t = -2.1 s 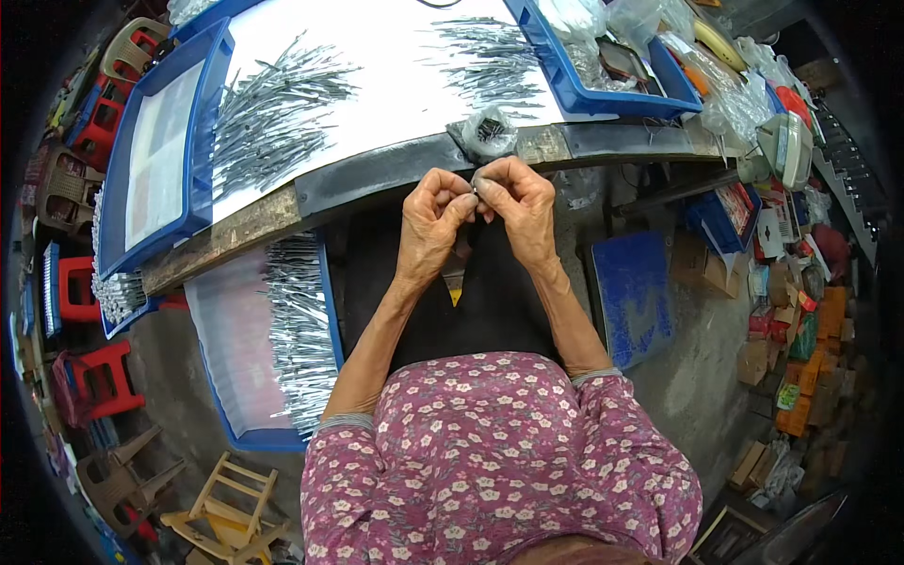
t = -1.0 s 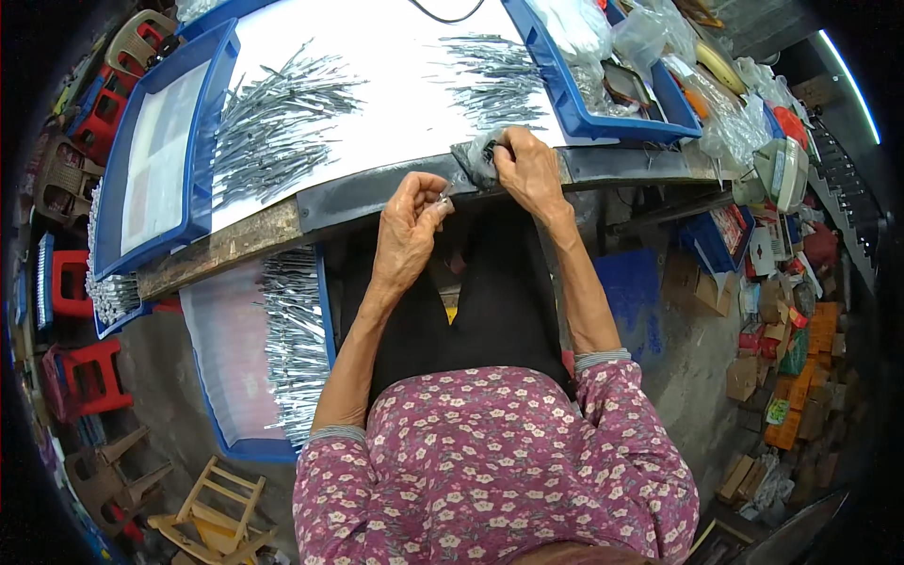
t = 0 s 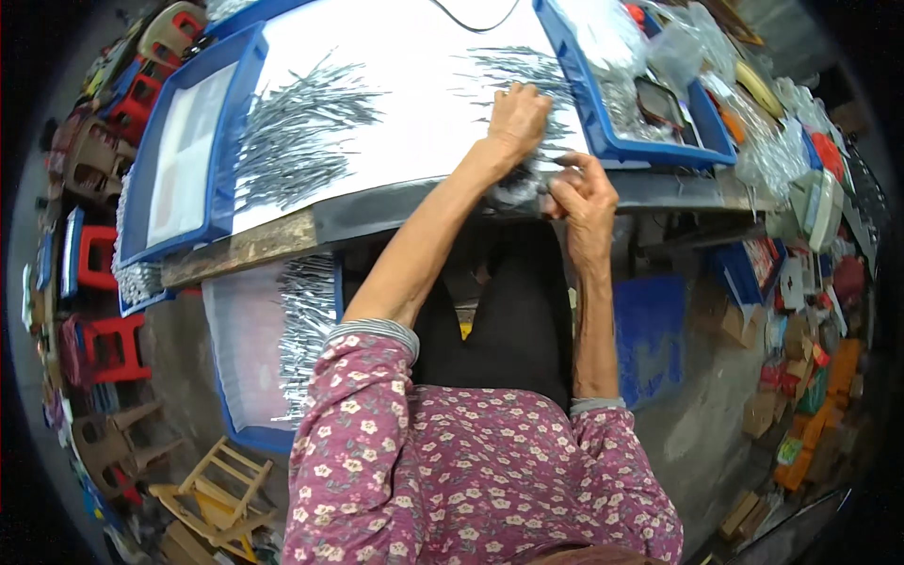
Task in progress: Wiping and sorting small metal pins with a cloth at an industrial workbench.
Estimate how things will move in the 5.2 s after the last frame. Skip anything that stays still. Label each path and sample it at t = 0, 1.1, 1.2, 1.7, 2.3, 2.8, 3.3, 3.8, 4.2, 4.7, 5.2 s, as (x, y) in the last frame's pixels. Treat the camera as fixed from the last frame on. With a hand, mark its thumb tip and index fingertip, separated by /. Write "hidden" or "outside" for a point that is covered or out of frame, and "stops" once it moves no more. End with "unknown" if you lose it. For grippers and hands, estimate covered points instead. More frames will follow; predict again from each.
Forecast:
thin silver metal pin: hidden (394, 109) (399, 110) (477, 173) (494, 209) (499, 231) (484, 227) (466, 225) (501, 124) hidden hidden
left hand: (535, 115)/(540, 111) (396, 115)/(401, 110) (399, 114)/(404, 110) (478, 182)/(485, 173) (488, 217)/(489, 214) (498, 238)/(496, 240) (480, 241)/(481, 236) (466, 239)/(464, 230) (498, 133)/(498, 122) (546, 122)/(556, 116) (428, 125)/(434, 120)
right hand: (553, 180)/(557, 161) (554, 178)/(547, 170) (553, 177)/(547, 169) (539, 179)/(531, 171) (516, 189)/(507, 191) (507, 224)/(503, 228) (529, 165)/(532, 161) (517, 166)/(527, 162) (527, 171)/(535, 167) (545, 178)/(552, 168) (552, 179)/(544, 161)

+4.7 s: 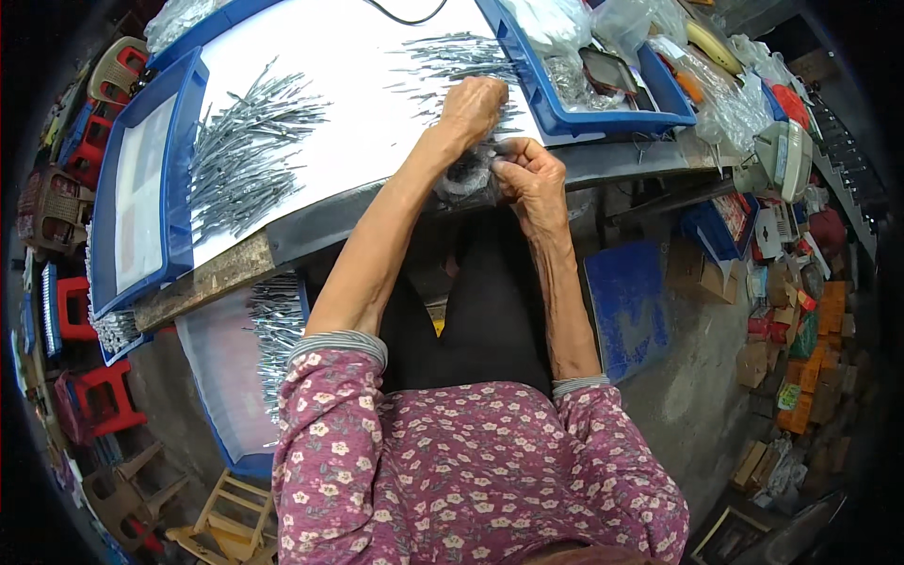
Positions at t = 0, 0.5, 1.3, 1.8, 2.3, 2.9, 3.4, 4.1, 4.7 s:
thin silver metal pin: hidden hidden hidden (355, 109) (363, 106) (412, 204) (425, 205) (439, 217) (447, 224)
left hand: (490, 106)/(499, 98) (368, 128)/(373, 121) (316, 114)/(324, 108) (348, 108)/(350, 100) (361, 103)/(371, 101) (411, 185)/(423, 183) (424, 212)/(429, 210) (435, 226)/(439, 224) (440, 232)/(446, 232)
right hand: (493, 163)/(499, 152) (500, 163)/(489, 146) (477, 176)/(462, 157) (477, 188)/(461, 171) (474, 192)/(459, 171) (445, 210)/(438, 183) (463, 187)/(457, 179) (458, 187)/(452, 184) (463, 201)/(461, 198)

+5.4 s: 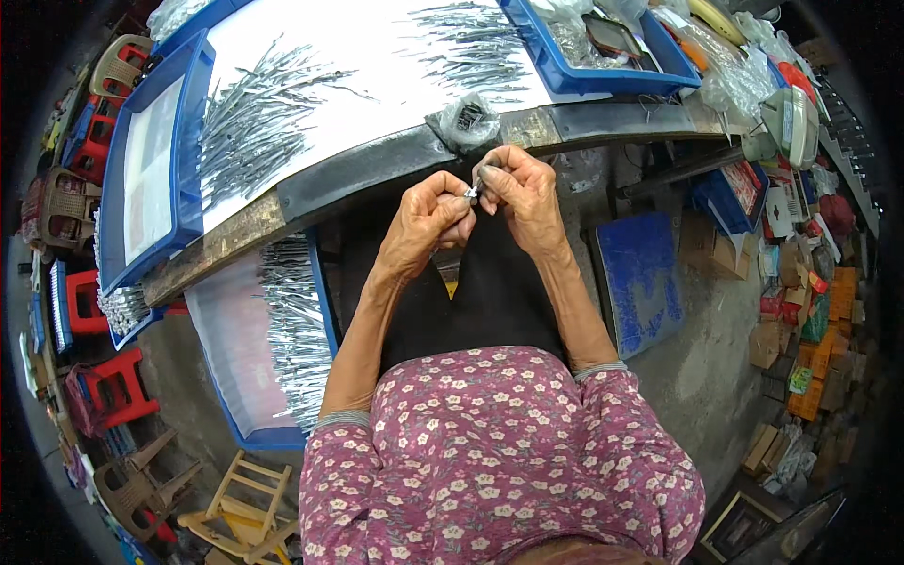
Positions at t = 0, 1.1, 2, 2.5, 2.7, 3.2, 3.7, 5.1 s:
right hand: (486, 168)/(481, 173) (491, 189)/(492, 193) (484, 183)/(480, 184) (477, 189)/(476, 192) (478, 192)/(478, 195) (478, 194)/(478, 198) (475, 191)/(473, 196) (491, 126)/(490, 130)

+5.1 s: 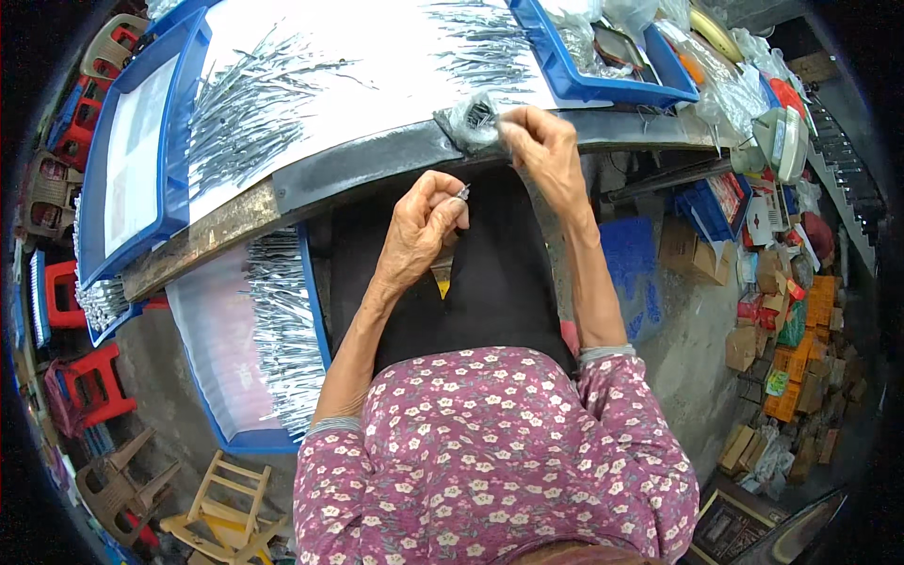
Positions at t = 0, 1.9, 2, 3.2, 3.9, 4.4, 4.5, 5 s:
thin silver metal pin: (463, 192) (455, 174) (454, 175) (438, 177) stops
left hand: (463, 202)/(463, 198) (455, 181)/(455, 182) (454, 182)/(455, 182) (440, 189)/(432, 184) (439, 188)/(437, 183) stops
right hand: (503, 127)/(500, 132) (492, 152)/(481, 137) (491, 155)/(480, 140) (460, 154)/(450, 156) (458, 155)/(449, 161) stops

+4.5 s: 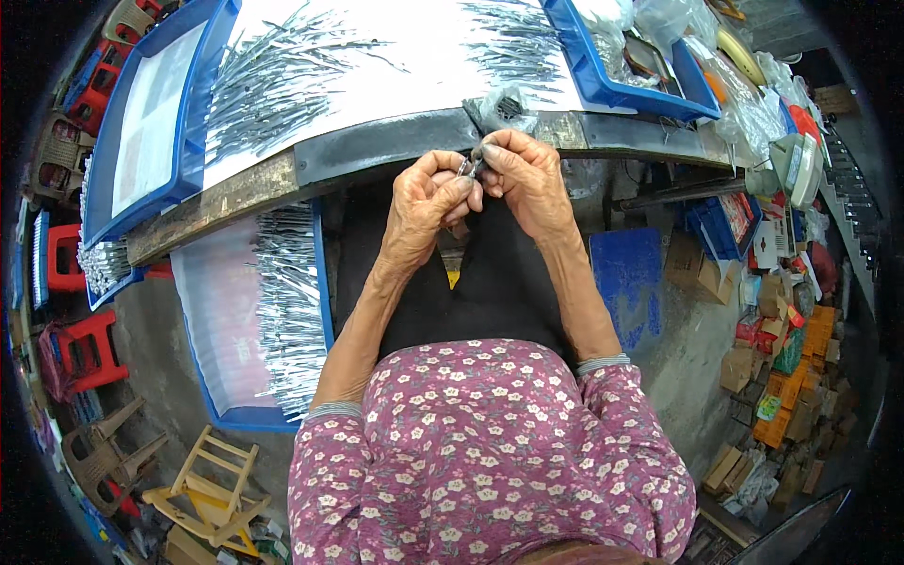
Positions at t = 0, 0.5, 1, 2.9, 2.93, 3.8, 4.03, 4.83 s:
thin silver metal pin: (468, 168) (462, 170) (460, 171) (472, 178) (472, 177) (467, 141) (508, 56) hidden
left hand: (470, 177)/(470, 171) (465, 180)/(465, 171) (465, 181)/(464, 173) (479, 187)/(472, 182) (479, 187)/(472, 181) (469, 150)/(468, 140) (511, 62)/(511, 57) (486, 55)/(493, 42)
right hand: (492, 148)/(482, 152) (486, 150)/(477, 153) (484, 152)/(475, 155) (484, 168)/(483, 176) (484, 168)/(484, 175) (501, 153)/(497, 155) (510, 134)/(509, 132) (533, 126)/(534, 121)

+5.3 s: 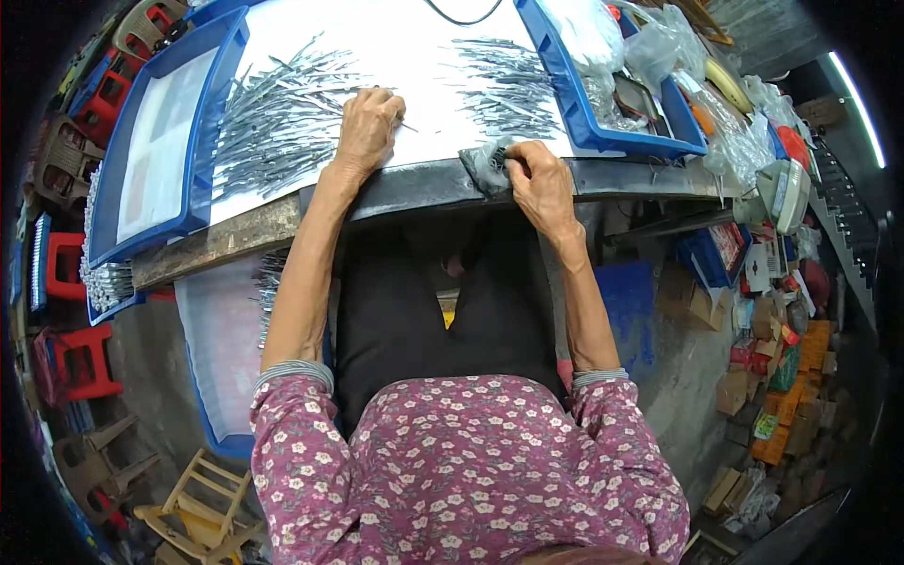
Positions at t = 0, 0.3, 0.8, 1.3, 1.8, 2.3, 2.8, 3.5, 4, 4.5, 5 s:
thin silver metal pin: hidden (401, 114) (446, 121) (460, 176) (471, 184) (480, 189) (478, 197) (484, 205) stops
left hand: (393, 119)/(397, 114) (398, 117)/(400, 110) (434, 129)/(437, 122) (453, 189)/(453, 183) (463, 194)/(470, 196) (474, 204)/(479, 202) (475, 211)/(478, 207) (479, 218)/(485, 215) (475, 220)/(483, 216) stops
right hand: (512, 160)/(513, 155) (507, 160)/(512, 154) (505, 164)/(509, 155) (509, 157)/(511, 154) (509, 153)/(508, 153) (513, 157)/(511, 153) (508, 180)/(498, 164) (511, 175)/(497, 175) (506, 176)/(493, 176) (505, 178)/(494, 178) (502, 183)/(492, 186)

